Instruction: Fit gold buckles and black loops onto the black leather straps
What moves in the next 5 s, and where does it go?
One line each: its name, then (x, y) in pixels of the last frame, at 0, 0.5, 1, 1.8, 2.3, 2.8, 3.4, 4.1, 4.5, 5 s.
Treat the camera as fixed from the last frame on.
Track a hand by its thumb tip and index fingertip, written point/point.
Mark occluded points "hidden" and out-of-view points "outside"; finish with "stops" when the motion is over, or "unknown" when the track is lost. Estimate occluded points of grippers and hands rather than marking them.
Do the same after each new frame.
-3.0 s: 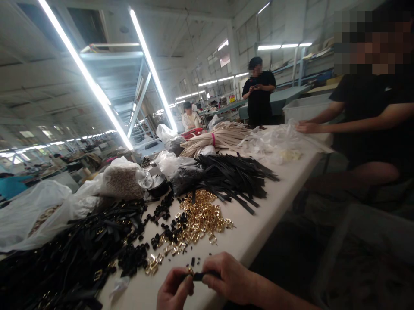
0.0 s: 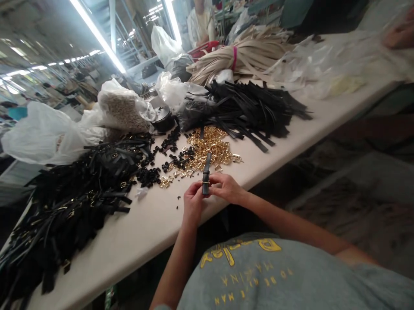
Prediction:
black leather strap: (207, 172) (201, 160) (186, 178) (199, 163) (196, 165) (194, 166) (188, 164) (192, 165) (192, 167) (191, 169)
small black loop: hidden hidden hidden hidden (166, 167) (171, 171) (198, 180) stops
left hand: (205, 186)/(206, 185) (208, 186)/(210, 189) (205, 187)/(205, 183) (191, 179)/(191, 178) (166, 170)/(166, 171) (171, 172)/(171, 168) (197, 181)/(198, 182) stops
right hand: (204, 191)/(203, 186) (203, 181)/(200, 183) (206, 189)/(206, 195) (211, 176)/(213, 184) (209, 178)/(211, 185) (206, 180)/(210, 185) (200, 180)/(205, 186) (201, 180)/(206, 186) (202, 182)/(204, 187) (204, 186)/(207, 192)

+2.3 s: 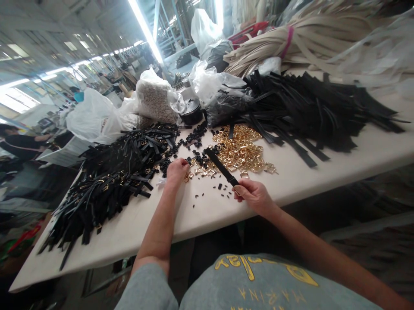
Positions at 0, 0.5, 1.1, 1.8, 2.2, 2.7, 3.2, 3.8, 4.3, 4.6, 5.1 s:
black leather strap: (221, 168) (218, 169) (212, 165) (217, 168) (216, 169) (215, 171) (212, 171) (214, 170) (212, 180) stops
small black loop: (188, 162) (192, 169) (220, 185) (222, 186) (220, 187) (222, 187) (227, 190) hidden hidden hidden hidden
left hand: (187, 165)/(187, 166) (193, 170)/(193, 165) (220, 187)/(221, 187) (223, 188)/(219, 184) (220, 187)/(219, 185) (222, 187)/(219, 184) (227, 194)/(226, 190) (225, 189)/(221, 186) (228, 194)/(231, 186) (222, 188)/(226, 184) (225, 185)/(228, 181)
right hand: (234, 186)/(235, 193) (230, 187)/(233, 193) (223, 186)/(227, 192) (224, 186)/(228, 193) (225, 188)/(226, 194) (226, 193)/(228, 199) (229, 195)/(228, 198) (230, 191)/(227, 191) (234, 197)/(232, 199) (232, 194)/(231, 198) (231, 190)/(233, 197)

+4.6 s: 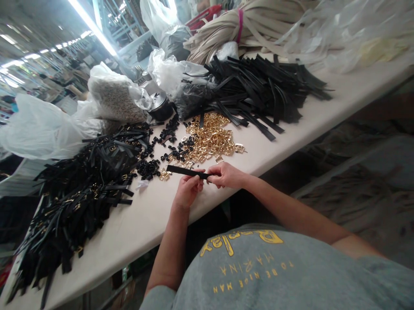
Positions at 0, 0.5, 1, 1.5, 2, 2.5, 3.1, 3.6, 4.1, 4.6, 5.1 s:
black leather strap: (188, 172) (187, 170) (187, 167) (194, 175) (86, 205) hidden hidden hidden hidden hidden hidden
black leather strap: hidden hidden hidden hidden hidden hidden (259, 124) (215, 177) (215, 179) (227, 169) (215, 183)
left hand: (199, 176)/(203, 171) (201, 173)/(205, 168) (206, 172)/(212, 169) (206, 179)/(209, 171) (79, 197)/(94, 196) (106, 200)/(105, 199) (182, 183)/(179, 176) (193, 173)/(192, 164) (190, 180)/(191, 168) (206, 186)/(201, 174) (205, 179)/(201, 170)

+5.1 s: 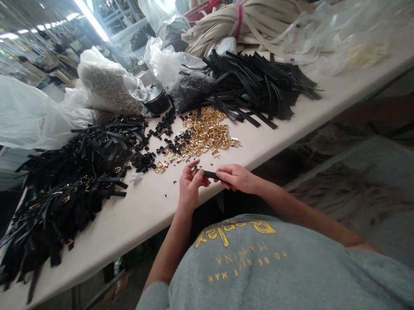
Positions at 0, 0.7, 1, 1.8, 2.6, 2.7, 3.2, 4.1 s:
left hand: (201, 170)/(197, 163) (202, 172)/(197, 161) (211, 175)/(213, 173) (201, 171)/(203, 176) (205, 169)/(209, 178) (206, 171)/(209, 176) (200, 169)/(203, 177) (199, 173)/(201, 181)
right hand: (214, 174)/(216, 183) (213, 176)/(213, 176) (214, 176)/(215, 176) (212, 176)/(210, 173) (213, 175)/(212, 175) (214, 173)/(213, 175) (216, 176)/(207, 172) (219, 171)/(208, 168)

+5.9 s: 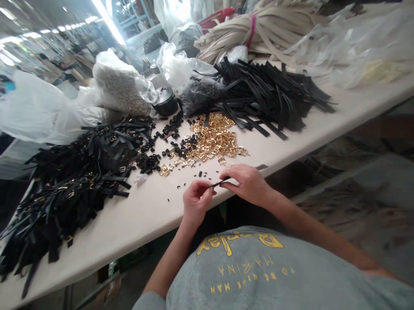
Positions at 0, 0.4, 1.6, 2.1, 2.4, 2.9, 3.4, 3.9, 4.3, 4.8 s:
black leather strap: (226, 180) (223, 183) (234, 173) (228, 175) (225, 185) (228, 187) (257, 169) (264, 167) (263, 167) (241, 163)
small black loop: hidden hidden (172, 150) (213, 174) (215, 182) hidden hidden hidden hidden hidden
gold buckle: hidden hidden hidden hidden hidden hidden hidden (246, 150) (238, 148) (219, 160)
left hand: (213, 188)/(211, 188) (213, 183)/(207, 174) (172, 149)/(171, 153) (210, 174)/(208, 178) (213, 183)/(209, 180) (223, 189)/(217, 187) (239, 159)/(237, 159) (244, 149)/(244, 149) (234, 146)/(239, 145) (221, 160)/(219, 159)
right hand: (221, 183)/(222, 181) (217, 184)/(215, 182) (228, 173)/(228, 176) (219, 175)/(220, 177) (220, 185)/(222, 187) (219, 189)/(214, 181) (258, 170)/(257, 175) (265, 168)/(264, 174) (263, 167)/(262, 173) (240, 163)/(240, 167)

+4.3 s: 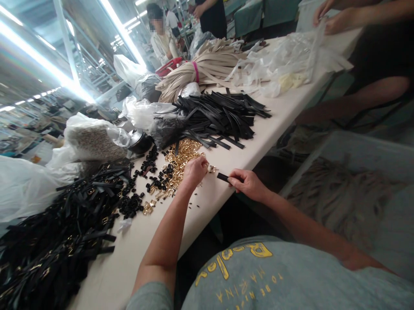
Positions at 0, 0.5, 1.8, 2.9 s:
black leather strap: (228, 179) (209, 181) (198, 194) (195, 194)
gold buckle: (208, 166) (190, 184) (186, 192) (196, 190)
left hand: (204, 166)/(208, 164) (191, 184)/(191, 184) (185, 190)/(184, 187) (194, 196)/(192, 193)
right hand: (228, 180)/(230, 185) (208, 182)/(210, 185) (197, 198)/(201, 202) (195, 197)/(204, 200)

